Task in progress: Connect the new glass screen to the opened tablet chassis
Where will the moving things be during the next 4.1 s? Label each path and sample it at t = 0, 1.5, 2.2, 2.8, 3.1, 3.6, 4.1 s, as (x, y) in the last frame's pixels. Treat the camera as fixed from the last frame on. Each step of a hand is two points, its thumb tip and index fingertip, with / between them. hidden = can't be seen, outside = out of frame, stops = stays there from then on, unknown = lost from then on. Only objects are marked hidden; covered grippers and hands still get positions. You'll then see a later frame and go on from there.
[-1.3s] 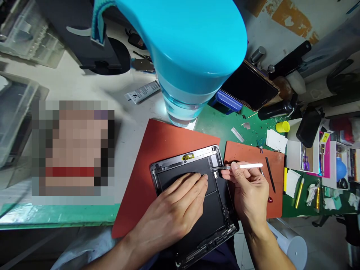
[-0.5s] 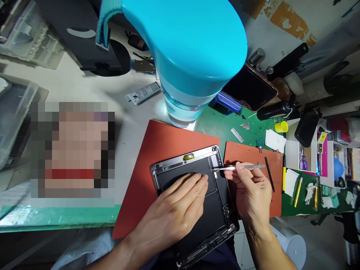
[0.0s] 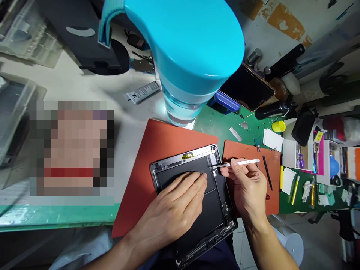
opened tablet chassis with black battery: (195, 205) (194, 204) (194, 203) (195, 203) (200, 205) (203, 210) (214, 232)
silver metal tweezers: (236, 164) (233, 162) (233, 162) (251, 166) (251, 173) (259, 228) (271, 245)
left hand: (199, 196)/(209, 183) (200, 196)/(209, 182) (199, 196)/(209, 183) (201, 196)/(210, 183) (191, 187)/(203, 172) (174, 176)/(179, 155) (165, 220)/(169, 195)
right hand: (233, 161)/(233, 162) (229, 159)/(231, 160) (229, 158)/(231, 160) (249, 164)/(250, 164) (251, 169)/(249, 170) (261, 224)/(256, 221) (278, 244)/(272, 234)

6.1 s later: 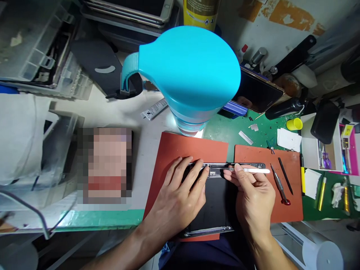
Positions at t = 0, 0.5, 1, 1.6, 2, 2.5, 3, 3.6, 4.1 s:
opened tablet chassis with black battery: (217, 198) (216, 198) (216, 197) (216, 198) (216, 198) (218, 198) (219, 199) (221, 199) (224, 202)
silver metal tweezers: (241, 170) (239, 168) (238, 168) (238, 168) (238, 169) (246, 175) (250, 180) (254, 183) (240, 183)
left hand: (200, 184)/(209, 169) (199, 184)/(208, 168) (201, 185)/(208, 168) (201, 184)/(209, 168) (201, 184)/(208, 168) (201, 183)/(209, 166) (201, 184)/(209, 168) (199, 183)/(208, 168) (181, 197)/(193, 184)
right hand: (237, 166)/(238, 167) (235, 165)/(236, 167) (232, 164)/(235, 166) (230, 165)/(235, 167) (233, 165)/(235, 167) (242, 172)/(244, 172) (249, 177)/(249, 177) (251, 181)/(251, 180) (240, 183)/(241, 180)

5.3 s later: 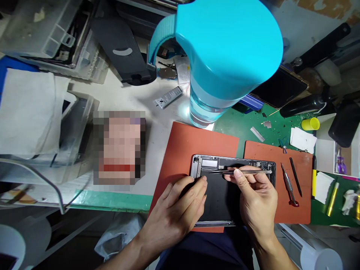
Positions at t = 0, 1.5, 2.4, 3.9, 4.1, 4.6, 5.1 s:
opened tablet chassis with black battery: (231, 191) (230, 190) (230, 190) (230, 190) (230, 190) (230, 190) (236, 197)
silver metal tweezers: (237, 172) (236, 170) (238, 173) (237, 171) (237, 171) (241, 171) (254, 187)
left hand: (200, 195)/(208, 186) (200, 195)/(207, 185) (199, 196)/(207, 186) (199, 196)/(207, 187) (199, 196)/(207, 186) (200, 195)/(207, 187) (201, 172)/(211, 154)
right hand: (236, 172)/(239, 168) (235, 169)/(238, 168) (237, 174)/(240, 169) (235, 170)/(238, 168) (234, 170)/(237, 168) (239, 169)/(241, 169) (263, 187)/(261, 187)

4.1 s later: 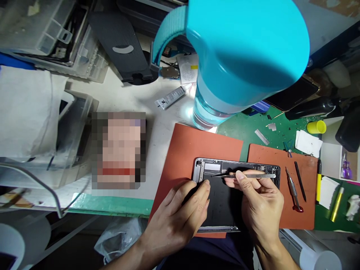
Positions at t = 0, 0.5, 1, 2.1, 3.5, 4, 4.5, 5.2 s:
opened tablet chassis with black battery: (233, 195) (233, 195) (237, 199) (230, 203) stops
silver metal tweezers: (241, 175) (247, 177) (264, 197) (237, 207) (227, 202) (228, 203) (229, 203) (233, 205)
left hand: (202, 200)/(210, 191) (202, 200)/(210, 192) (204, 177)/(215, 158) (193, 185)/(203, 177) (197, 185)/(206, 173) stops
right hand: (238, 175)/(241, 172) (244, 174)/(246, 174) (269, 193)/(266, 193) (239, 203)/(240, 205) (221, 203)/(229, 199) (222, 202)/(229, 198) (223, 202)/(230, 198) (229, 203)/(237, 202)

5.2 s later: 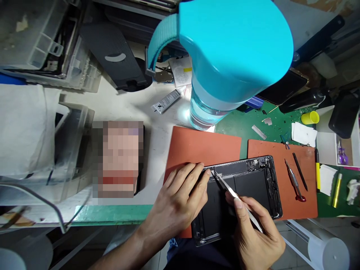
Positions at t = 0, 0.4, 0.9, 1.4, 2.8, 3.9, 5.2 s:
opened tablet chassis with black battery: (235, 200) (235, 199) (235, 199) (235, 199) (234, 195) (238, 202) (218, 193)
silver metal tweezers: (238, 201) (241, 202) (244, 203) (247, 204) (303, 175) (304, 180) (304, 180)
left hand: (201, 184)/(210, 172) (200, 184)/(210, 171) (200, 184)/(209, 171) (200, 185)/(210, 173) (208, 257)/(191, 246) outside/(196, 237) (207, 208)/(190, 175)
right hand: (234, 200)/(241, 198) (238, 200)/(244, 198) (241, 202)/(247, 200) (244, 202)/(252, 201) (317, 197)/(311, 194) (295, 226)/(281, 226) (264, 233)/(244, 221)

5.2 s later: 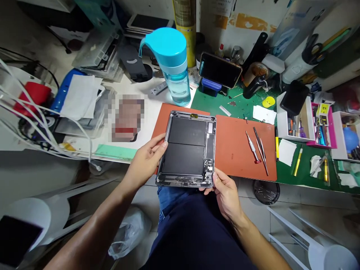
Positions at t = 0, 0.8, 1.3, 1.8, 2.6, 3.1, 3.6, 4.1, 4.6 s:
left hand: (170, 143)/(169, 135) (178, 183)/(183, 172) (196, 187)/(201, 183) (195, 186)/(201, 182) (197, 183)/(201, 180) (195, 178)/(201, 176) (198, 180)/(202, 180) (198, 175)/(200, 176) (199, 174)/(200, 176)
right hand: (213, 172)/(204, 169) (216, 180)/(217, 174) (213, 178)/(211, 175) (212, 177)/(210, 175) (214, 179)/(212, 180) (214, 184)/(211, 184) (211, 184)/(210, 180) (206, 181)/(210, 173) (209, 179)/(205, 173)

